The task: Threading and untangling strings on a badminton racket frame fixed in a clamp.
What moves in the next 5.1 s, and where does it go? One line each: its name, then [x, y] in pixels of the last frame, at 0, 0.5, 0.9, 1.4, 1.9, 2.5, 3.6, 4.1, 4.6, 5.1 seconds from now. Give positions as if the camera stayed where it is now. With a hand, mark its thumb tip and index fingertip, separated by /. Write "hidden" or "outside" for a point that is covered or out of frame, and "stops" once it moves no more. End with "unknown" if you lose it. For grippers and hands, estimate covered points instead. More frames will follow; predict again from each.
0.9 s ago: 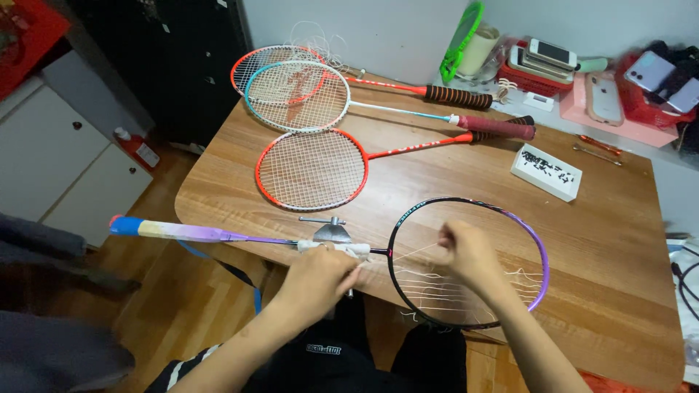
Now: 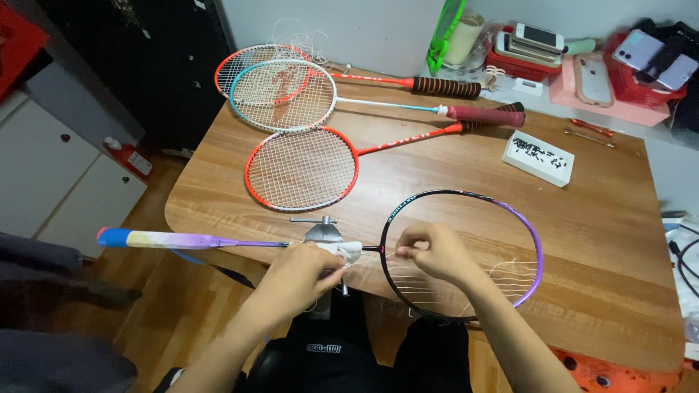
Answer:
white racket string: [384, 258] [385, 257] [314, 264] [363, 268] [384, 260] [372, 267] [374, 281] [376, 290] [378, 279] [380, 290]
left hand: [340, 274]/[342, 278] [326, 269]/[329, 272] [181, 284]/[190, 287] [312, 261]/[313, 258] [375, 272]/[375, 267] [362, 284]/[356, 278] [367, 302]/[367, 302] [375, 307]/[374, 305] [373, 294]/[371, 293] [371, 302]/[372, 297]
right hand: [399, 257]/[398, 258] [452, 233]/[455, 234] [460, 235]/[453, 235] [449, 239]/[447, 240] [452, 240]/[452, 242] [436, 238]/[432, 238] unknown

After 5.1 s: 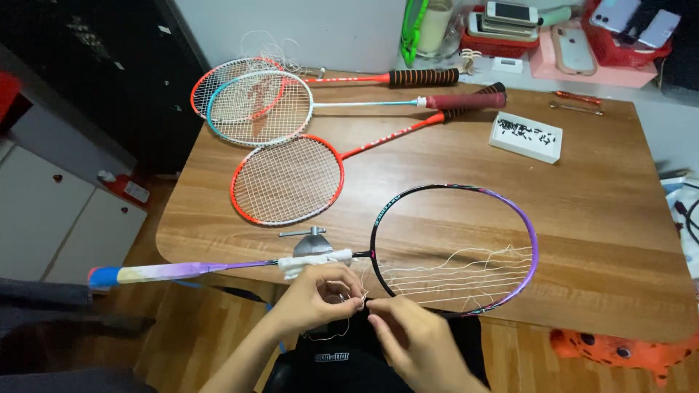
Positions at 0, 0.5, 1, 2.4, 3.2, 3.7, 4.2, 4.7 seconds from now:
white racket string: [363, 295] [355, 295] [345, 299] [318, 293] [351, 293] [375, 301] [345, 306] [250, 278]
left hand: [358, 307]/[357, 302] [352, 302]/[352, 302] [334, 283]/[329, 271] [284, 247]/[296, 248] [339, 292]/[349, 268] [362, 300]/[361, 256] [336, 290]/[338, 285] [13, 259]/[26, 265]
right hand: [372, 328]/[366, 314] [359, 308]/[359, 297] [361, 321]/[361, 314] [328, 292]/[325, 281] [354, 284]/[351, 278] [372, 273]/[371, 261] [394, 257]/[387, 260] [420, 246]/[410, 254]

